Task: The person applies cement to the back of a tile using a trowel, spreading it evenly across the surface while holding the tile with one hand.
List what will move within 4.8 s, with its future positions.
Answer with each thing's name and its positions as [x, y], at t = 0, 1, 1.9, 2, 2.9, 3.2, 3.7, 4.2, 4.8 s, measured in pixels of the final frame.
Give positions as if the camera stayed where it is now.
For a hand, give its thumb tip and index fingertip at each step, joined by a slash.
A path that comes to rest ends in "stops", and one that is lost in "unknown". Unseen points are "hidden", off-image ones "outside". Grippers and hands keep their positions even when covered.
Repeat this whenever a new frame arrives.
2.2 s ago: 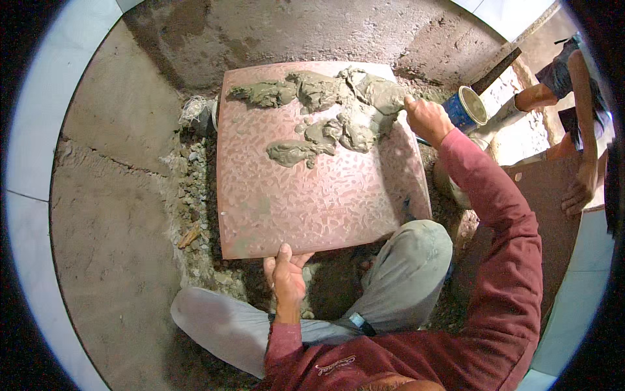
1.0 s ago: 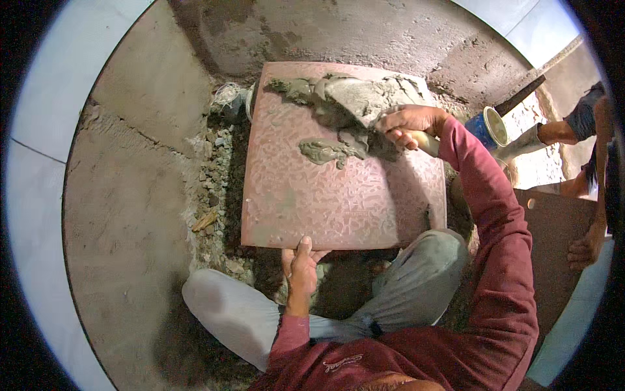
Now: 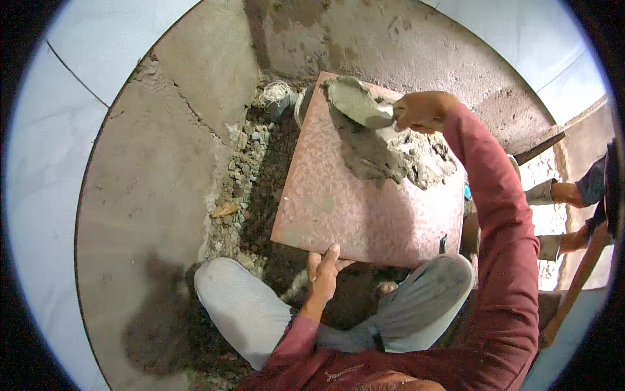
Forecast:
large pink square tile: [371, 174] [362, 173] [365, 177] [365, 179] [364, 181] [365, 181] [374, 181] [376, 180] [389, 182]
metal trowel with wooden handle: [369, 109] [379, 134] [368, 197] [376, 209] [367, 197] [384, 179] [422, 138] [422, 237] [455, 154]
left hand: [336, 246]/[332, 233] [336, 248]/[337, 238] [331, 244]/[328, 232] [310, 243]/[313, 232] [291, 243]/[295, 232] [288, 243]/[292, 231] [287, 243]/[289, 232] [284, 242]/[285, 232] [294, 241]/[286, 229]
right hand: [401, 128]/[402, 125] [406, 130]/[409, 121] [403, 212]/[405, 198] [410, 219]/[407, 205] [402, 210]/[402, 198] [415, 185]/[414, 174] [447, 165]/[448, 161] [454, 245]/[457, 232] [470, 170]/[476, 165]

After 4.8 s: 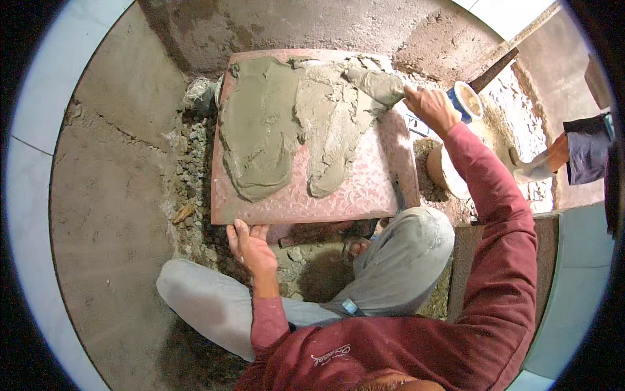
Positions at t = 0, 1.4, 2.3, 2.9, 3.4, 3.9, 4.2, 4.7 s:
large pink square tile: [312, 135] [317, 136] [313, 147] [311, 146] [309, 136] [302, 134] [304, 134] [297, 135]
metal trowel with wooden handle: [385, 89] [397, 183] [390, 132] [385, 198] [394, 89] [377, 85] [326, 75] [393, 91]
thin blue strip: [398, 195] [398, 195] [354, 251] [386, 236] stops
left hand: [236, 221]/[231, 212] [234, 195]/[246, 174] [353, 274]/[344, 274] [244, 196]/[251, 183] [246, 196]/[253, 184] [252, 197]/[257, 185] stops
right hand: [407, 101]/[412, 94] [433, 194]/[431, 182] [427, 155]/[420, 136] [425, 208]/[421, 189] [417, 107]/[421, 101] [380, 91]/[375, 102] [338, 86]/[339, 90] [413, 105]/[419, 110]

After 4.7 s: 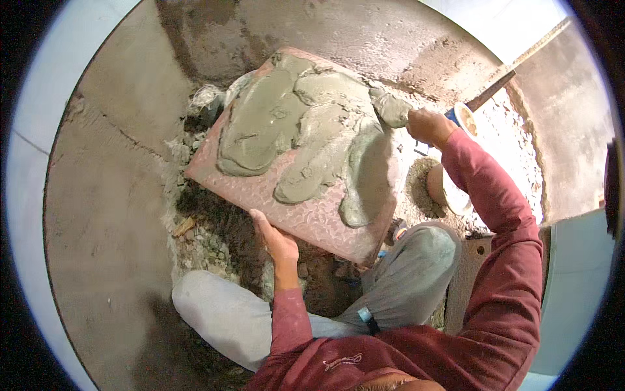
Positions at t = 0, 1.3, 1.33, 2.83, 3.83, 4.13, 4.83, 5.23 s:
large pink square tile: [301, 152] [320, 152] [321, 152] [299, 150] [298, 154] [298, 154] [299, 158] [302, 160]
metal trowel with wooden handle: [394, 111] [421, 123] [423, 127] [324, 89] [304, 70] [281, 107] [237, 154] [289, 149]
right hand: [414, 126]/[420, 131] [427, 151]/[429, 144] [429, 156]/[431, 149] [350, 90]/[351, 84] [322, 78]/[331, 86] [309, 114]/[318, 116] [268, 155]/[279, 152] [326, 127]/[320, 123]

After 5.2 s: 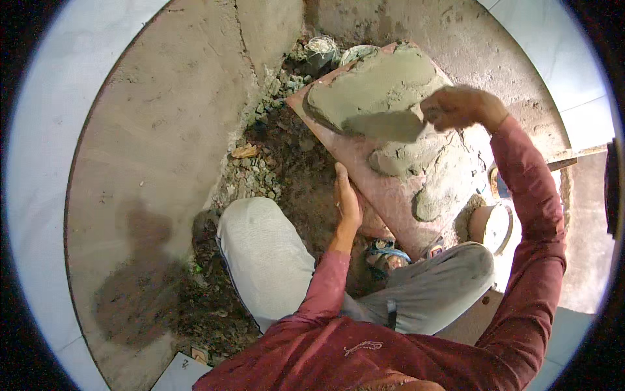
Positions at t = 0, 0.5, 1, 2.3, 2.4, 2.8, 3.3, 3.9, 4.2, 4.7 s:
metal trowel with wooden handle: [395, 125] [408, 145] [409, 182] [453, 206] [450, 202] [466, 234] [505, 180] [393, 50] [374, 66] [395, 89]
left hand: [336, 166]/[347, 157] [332, 165]/[340, 159] [328, 164]/[338, 157] [327, 162]/[334, 154] unknown
right hand: [436, 123]/[431, 117] [446, 158]/[445, 153] [451, 180]/[443, 171] [484, 226]/[483, 216] [476, 230]/[476, 221] [490, 248]/[491, 245] [512, 209]/[516, 203] [419, 70]/[420, 63] [413, 93]/[411, 82] [419, 100]/[420, 100]

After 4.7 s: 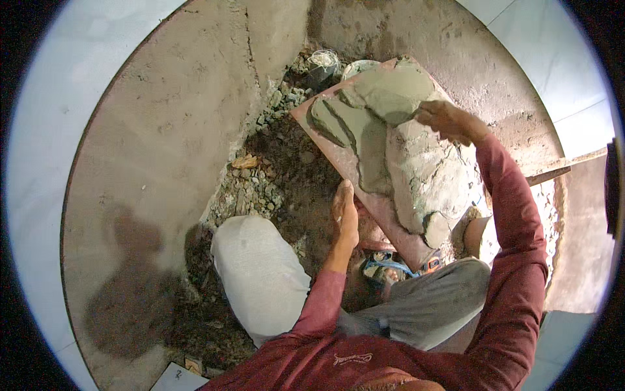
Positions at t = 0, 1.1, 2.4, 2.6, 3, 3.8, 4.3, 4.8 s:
large pink square tile: [395, 154] [391, 155] [392, 156] [386, 156] [388, 154] [395, 165] [392, 167] [397, 162]
metal trowel with wooden handle: [394, 104] [348, 137] [383, 106] [362, 119] [433, 198] [446, 244] [421, 256] [451, 238]
left hand: [347, 183]/[345, 180] [349, 185]/[349, 180] [322, 183]/[339, 177] [320, 185]/[339, 178] [320, 184]/[339, 176] [319, 181]/[334, 169] [320, 180]/[330, 170] [322, 181]/[326, 173]
right hand: [417, 115]/[417, 115] [385, 165]/[384, 148] [423, 126]/[422, 122] [411, 127]/[412, 122] [469, 193]/[470, 183] [481, 241]/[479, 234] [455, 265]/[458, 265] [476, 253]/[482, 246]

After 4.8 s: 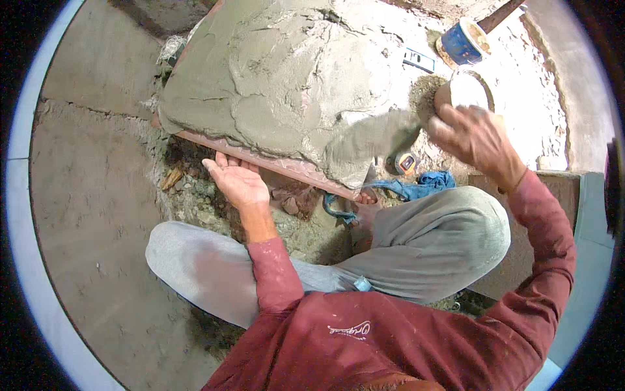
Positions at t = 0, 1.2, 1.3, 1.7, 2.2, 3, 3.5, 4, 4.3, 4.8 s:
large pink square tile: [281, 83] [288, 74] [292, 74] [288, 76] [282, 77] [290, 72] [291, 74] [286, 72] [283, 76] [278, 79]
metal trowel with wooden handle: [393, 132] [465, 107] [467, 108] [495, 115] [479, 120] [482, 117] [480, 118] [478, 118] [485, 110] [372, 5]
left hand: [201, 162]/[220, 143] [208, 151]/[216, 140] [208, 150]/[215, 139] [206, 155]/[212, 144] [209, 154]/[217, 142] [210, 153]/[218, 142] [208, 155]/[216, 144] [206, 155]/[215, 143] [212, 153]/[220, 143] [219, 154]/[223, 141]
right hand: [441, 137]/[443, 124] [468, 126]/[472, 128] [473, 125]/[477, 128] [520, 131]/[516, 124] [500, 131]/[498, 130] [488, 135]/[490, 136] [494, 141]/[493, 129] [486, 134]/[485, 139] [507, 123]/[505, 131] [411, 31]/[415, 23]

